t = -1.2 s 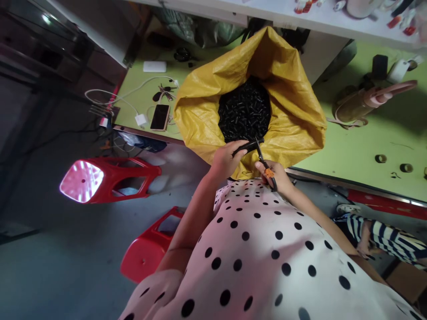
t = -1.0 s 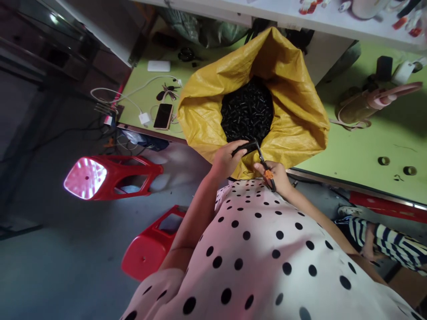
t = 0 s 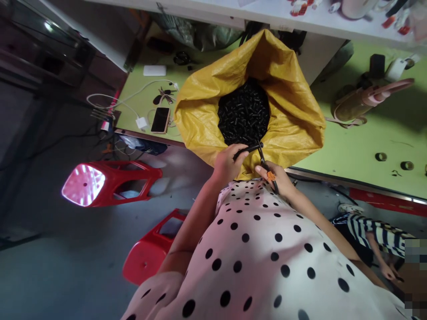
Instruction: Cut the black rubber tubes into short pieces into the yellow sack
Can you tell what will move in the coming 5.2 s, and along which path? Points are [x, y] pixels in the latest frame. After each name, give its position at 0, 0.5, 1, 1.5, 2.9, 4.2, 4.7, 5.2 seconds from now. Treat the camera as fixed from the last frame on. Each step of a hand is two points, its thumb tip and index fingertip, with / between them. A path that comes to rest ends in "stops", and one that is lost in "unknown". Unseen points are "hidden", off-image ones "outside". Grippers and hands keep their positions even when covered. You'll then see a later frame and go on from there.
black scissors with orange wrap: [265, 165] [261, 166] [266, 160] [271, 160] [267, 155] [263, 162] [285, 148] [268, 165]
long black rubber tube: [248, 149] [245, 148] [245, 154] [248, 143] [244, 151] [241, 148] [256, 151] [250, 147]
right hand: [253, 167]/[266, 175] [251, 166]/[264, 178] [252, 161]/[263, 173] [259, 162]/[270, 169] [253, 158]/[265, 170] [252, 164]/[268, 175] [270, 149]/[276, 162] [256, 167]/[266, 174]

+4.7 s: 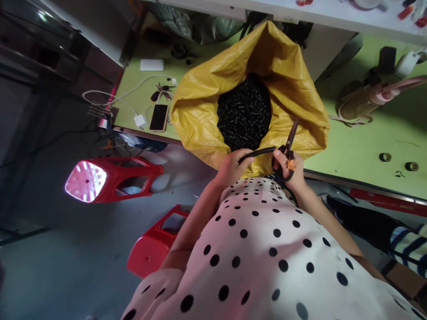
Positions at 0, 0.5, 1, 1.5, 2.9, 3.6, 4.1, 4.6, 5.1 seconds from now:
black scissors with orange wrap: [287, 151] [269, 167] [264, 166] [262, 169] [321, 136] [285, 168] [267, 159] [270, 158] [267, 155]
long black rubber tube: [257, 153] [251, 148] [242, 152] [247, 152] [271, 156] [241, 137] [239, 142] [239, 139] [234, 140]
left hand: [252, 158]/[255, 156] [248, 153]/[252, 149] [242, 155]/[246, 151] [245, 155]/[249, 152] [246, 176]/[244, 175] [215, 157]/[213, 159] [217, 159]/[215, 160] [216, 159]/[214, 160] [213, 159]/[212, 160]
right hand: [271, 152]/[277, 164] [257, 171]/[267, 176] [253, 168]/[269, 177] [250, 172]/[262, 177] [300, 135]/[301, 143] [275, 170]/[273, 174] [252, 158]/[260, 169] [256, 158]/[260, 166] [255, 154]/[265, 168]

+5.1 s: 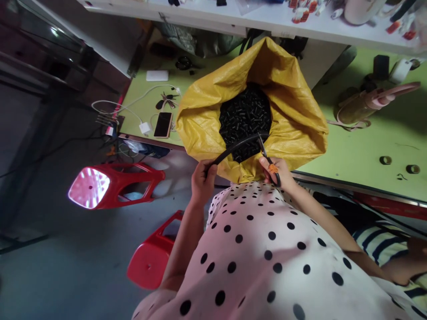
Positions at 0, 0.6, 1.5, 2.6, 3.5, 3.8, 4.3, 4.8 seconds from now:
black scissors with orange wrap: [268, 160] [267, 165] [265, 168] [258, 170] [263, 170] [261, 168] [256, 169] [266, 158]
long black rubber tube: [236, 146] [237, 150] [235, 151] [234, 154] [242, 152] [239, 153] [233, 158] [243, 162]
left hand: [216, 165]/[215, 165] [216, 167]/[216, 167] [230, 157]/[232, 154] [235, 157]/[237, 153] [238, 157]/[240, 154] [238, 158]/[240, 155] [234, 161]/[237, 157] [244, 165]/[247, 162]
right hand: [256, 159]/[267, 172] [256, 165]/[268, 178] [253, 171]/[264, 180] [247, 173]/[264, 182] [251, 173]/[257, 178] [250, 168]/[261, 181] [245, 174]/[261, 180] [249, 165]/[260, 170]

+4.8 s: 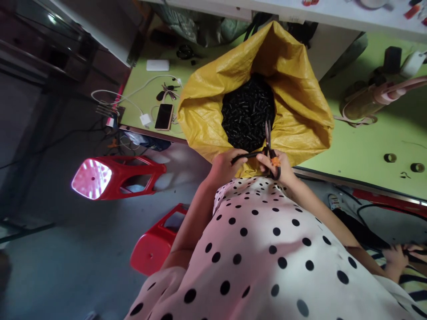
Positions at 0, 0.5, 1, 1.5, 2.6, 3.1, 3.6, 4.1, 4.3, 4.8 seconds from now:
black scissors with orange wrap: [270, 151] [275, 159] [264, 162] [259, 168] [280, 155] [268, 162] [264, 163] [262, 159] [262, 161] [291, 142]
long black rubber tube: [246, 156] [243, 140] [244, 148] [237, 153] [246, 138] [251, 146] [242, 149] [243, 151] [241, 148] [253, 147]
left hand: [246, 158]/[250, 155] [236, 149]/[238, 143] [240, 156]/[243, 150] [234, 158]/[239, 154] [239, 149]/[241, 145] [244, 153]/[246, 149] [237, 154]/[241, 149] [239, 155]/[244, 151] [237, 152]/[241, 148] [245, 155]/[246, 150]
right hand: [252, 158]/[262, 164] [263, 161]/[267, 164] [252, 163]/[258, 173] [249, 170]/[261, 182] [266, 154]/[271, 160] [255, 164]/[264, 172] [253, 167]/[269, 176] [253, 160]/[266, 172] [250, 161]/[266, 171] [274, 143]/[277, 152]

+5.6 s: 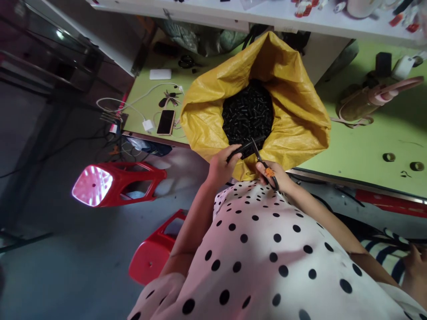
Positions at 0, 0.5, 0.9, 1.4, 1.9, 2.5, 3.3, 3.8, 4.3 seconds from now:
black scissors with orange wrap: [262, 162] [264, 160] [267, 155] [282, 154] [274, 161] [274, 163] [265, 161] stops
long black rubber tube: [241, 149] [244, 154] [243, 148] [251, 142] [246, 142] [239, 139] [241, 149] [239, 152] [242, 156]
right hand: [255, 163]/[260, 176] [254, 162]/[264, 174] [253, 157]/[266, 167] [270, 152]/[272, 163] [262, 163]/[270, 171] [262, 166]/[271, 172] [255, 163]/[269, 175] [253, 162]/[270, 172] [251, 168]/[266, 172]

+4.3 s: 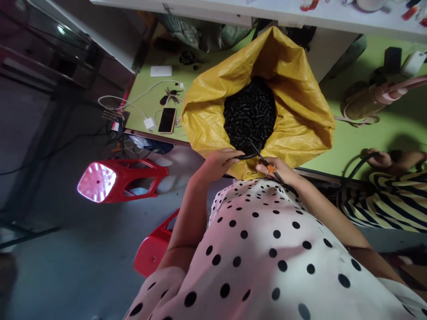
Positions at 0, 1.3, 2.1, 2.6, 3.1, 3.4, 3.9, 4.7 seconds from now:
black scissors with orange wrap: [264, 161] [266, 162] [264, 161] [287, 139] [269, 162] [265, 160] [264, 156] [267, 165]
long black rubber tube: [244, 156] [249, 151] [245, 151] [255, 142] [253, 146] [246, 146] [247, 150] [250, 146]
left hand: [238, 158]/[245, 155] [248, 155]/[251, 153] [243, 152]/[248, 150] [250, 151]/[252, 146] [250, 150]/[253, 146] [247, 150]/[250, 147] stops
right hand: [253, 168]/[267, 173] [255, 166]/[265, 173] [253, 164]/[272, 170] [270, 141]/[276, 153] [256, 166]/[265, 169] [254, 163]/[269, 172] [254, 158]/[270, 166] [255, 170]/[263, 173]

